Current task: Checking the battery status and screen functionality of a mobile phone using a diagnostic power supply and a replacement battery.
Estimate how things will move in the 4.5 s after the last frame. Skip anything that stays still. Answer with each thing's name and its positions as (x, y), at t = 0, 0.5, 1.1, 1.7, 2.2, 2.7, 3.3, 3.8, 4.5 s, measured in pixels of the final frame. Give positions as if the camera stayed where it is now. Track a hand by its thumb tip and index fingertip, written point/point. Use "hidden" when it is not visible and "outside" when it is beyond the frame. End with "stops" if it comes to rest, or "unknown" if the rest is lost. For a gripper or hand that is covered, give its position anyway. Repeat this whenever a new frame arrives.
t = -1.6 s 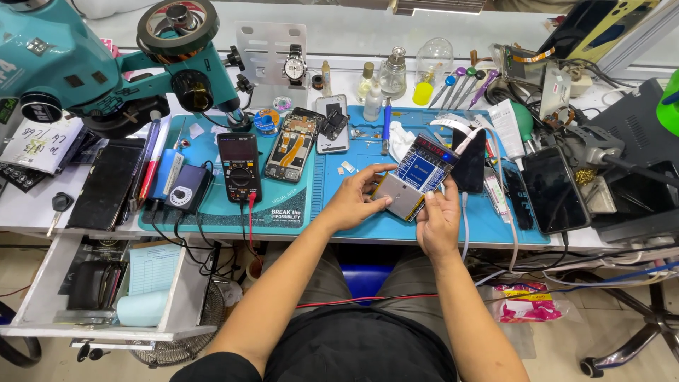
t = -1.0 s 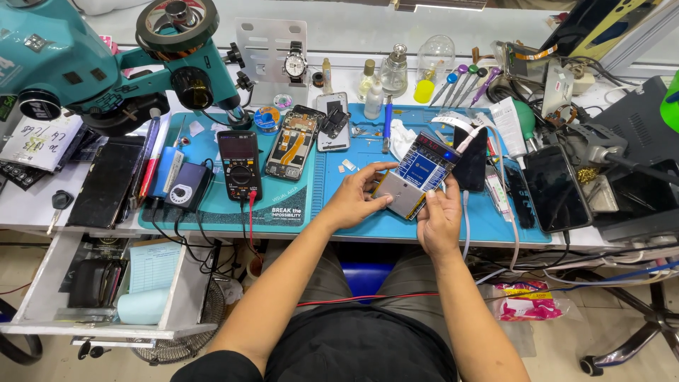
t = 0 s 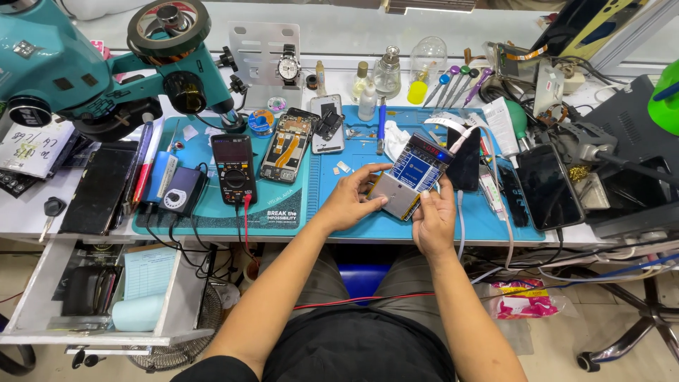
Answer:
left hand: (384, 201)/(390, 164) (384, 201)/(391, 165) (384, 202)/(391, 164) (384, 201)/(391, 164) (384, 201)/(392, 165) (384, 201)/(391, 165) (384, 201)/(391, 165) (384, 202)/(391, 166) (398, 188)/(400, 144)

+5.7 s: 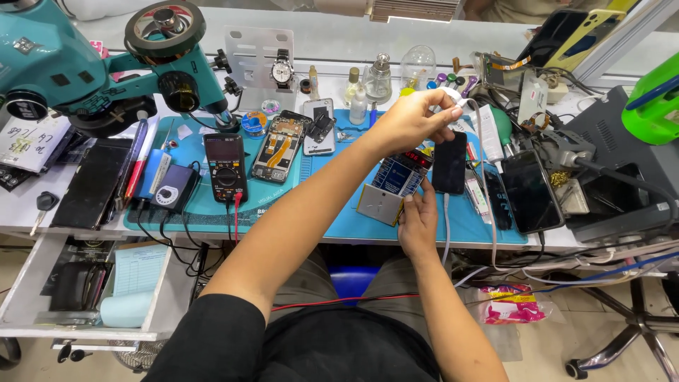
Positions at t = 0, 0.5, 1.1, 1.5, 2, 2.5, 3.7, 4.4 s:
blue battery activation board: (402, 173) (397, 165) (401, 170) (399, 172) (399, 172) (445, 178) (501, 208) (501, 208)
silver phone battery with yellow edges: (380, 205) (373, 192) (380, 204) (383, 207) (382, 206) (374, 197) (380, 207) (379, 210)
white charging cable: (484, 170) (514, 209) hidden hidden hidden hidden hidden hidden
left hand: (461, 111)/(457, 120) (504, 182)/(492, 179) (396, 198)/(386, 159) (379, 202)/(376, 170) (377, 202)/(376, 170) (371, 194)/(369, 165) (370, 211)/(365, 210) (367, 209)/(362, 198)
right hand: (410, 198)/(418, 177) (410, 200)/(419, 179) (407, 196)/(417, 173) (409, 197)/(416, 175) (420, 196)/(433, 169) (469, 179)/(472, 169) (405, 210)/(404, 209) (409, 217)/(418, 182)

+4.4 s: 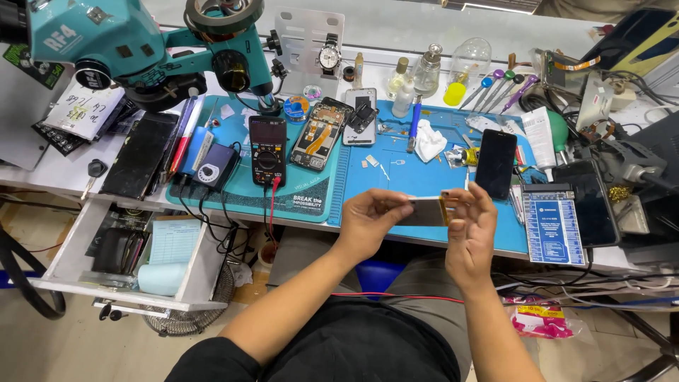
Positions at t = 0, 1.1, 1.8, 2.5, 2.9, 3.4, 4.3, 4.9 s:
silver phone battery with yellow edges: (423, 211) (431, 204) (442, 215) (420, 196) (428, 209) stops
opened phone with exposed internals: (320, 134) (336, 123) (393, 201) (395, 209) (401, 217) (399, 212) (397, 217) (402, 219)
left hand: (410, 209)/(406, 197) (337, 150)/(321, 99) (412, 206)/(381, 150) (401, 199)/(408, 206) (414, 210)/(413, 223) (418, 217)/(410, 225) stops
right hand: (457, 222)/(470, 186) (440, 202)/(439, 200) (451, 216)/(458, 209) (529, 241)/(539, 250) (472, 224)/(472, 208) (465, 212)/(468, 212) (455, 215)/(464, 200) (472, 208)/(464, 195)

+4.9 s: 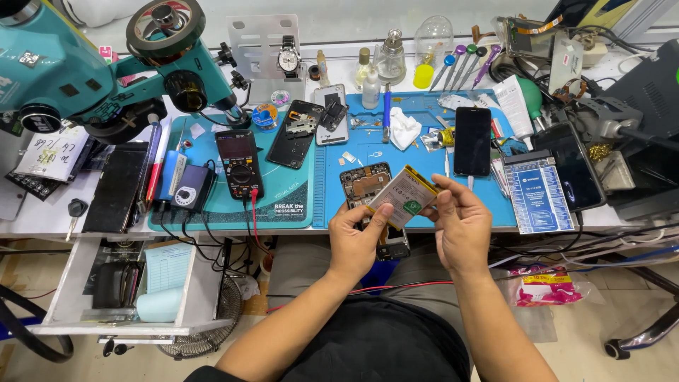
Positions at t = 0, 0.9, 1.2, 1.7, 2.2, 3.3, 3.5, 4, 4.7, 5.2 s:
silver phone battery with yellow edges: (404, 197) (393, 205) (391, 203) (395, 210) (398, 215) (399, 222) (396, 219) (397, 225) (394, 217) (393, 221)
opened phone with exposed internals: (376, 212) (392, 197) (389, 197) (395, 202) (400, 207) (401, 212) (397, 208) (399, 214) (394, 208) (394, 210)
left hand: (390, 206)/(387, 217) (404, 219)/(357, 153) (396, 204)/(347, 151) (393, 207)/(348, 154) (396, 215)/(359, 152) (398, 221)/(373, 157) (398, 218)/(390, 177) (400, 223)/(398, 186) (394, 215)/(389, 187) (398, 217)/(395, 192)
right hand: (443, 191)/(435, 178) (402, 204)/(412, 186) (403, 199)/(414, 182) (411, 198)/(419, 176) (413, 191)/(417, 182) (419, 199)/(424, 189) (417, 197)/(425, 177) (416, 199)/(420, 190) (411, 201)/(421, 183) (410, 200)/(414, 192)

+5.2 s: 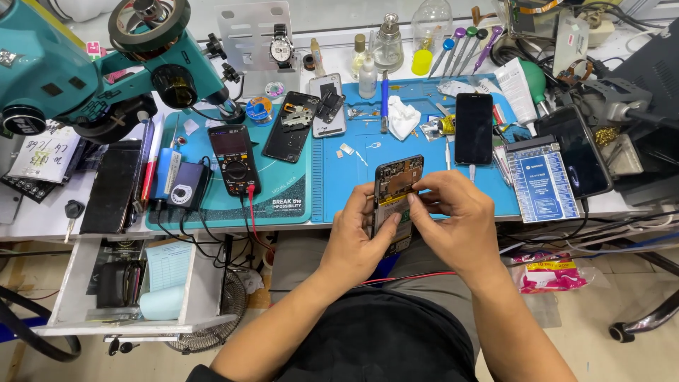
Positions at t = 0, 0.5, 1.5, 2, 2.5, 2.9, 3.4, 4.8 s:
silver phone battery with yellow edges: (394, 216) (393, 214) (396, 216) (395, 208) (397, 222) (398, 229) (397, 231) (392, 233)
opened phone with exposed internals: (395, 206) (393, 203) (397, 204) (396, 201) (397, 211) (400, 215) (399, 220) (393, 224)
left hand: (399, 213)/(395, 187) (396, 213)/(393, 190) (396, 222)/(392, 198) (397, 219)/(393, 190) (396, 220)/(389, 185) (398, 224)/(394, 188) stops
right hand: (410, 195)/(415, 186) (416, 189)/(423, 187) (419, 190)/(419, 187) (416, 192)/(410, 186) (429, 196)/(422, 180) (417, 201)/(418, 188) (417, 204)/(425, 200) (408, 204)/(411, 198)

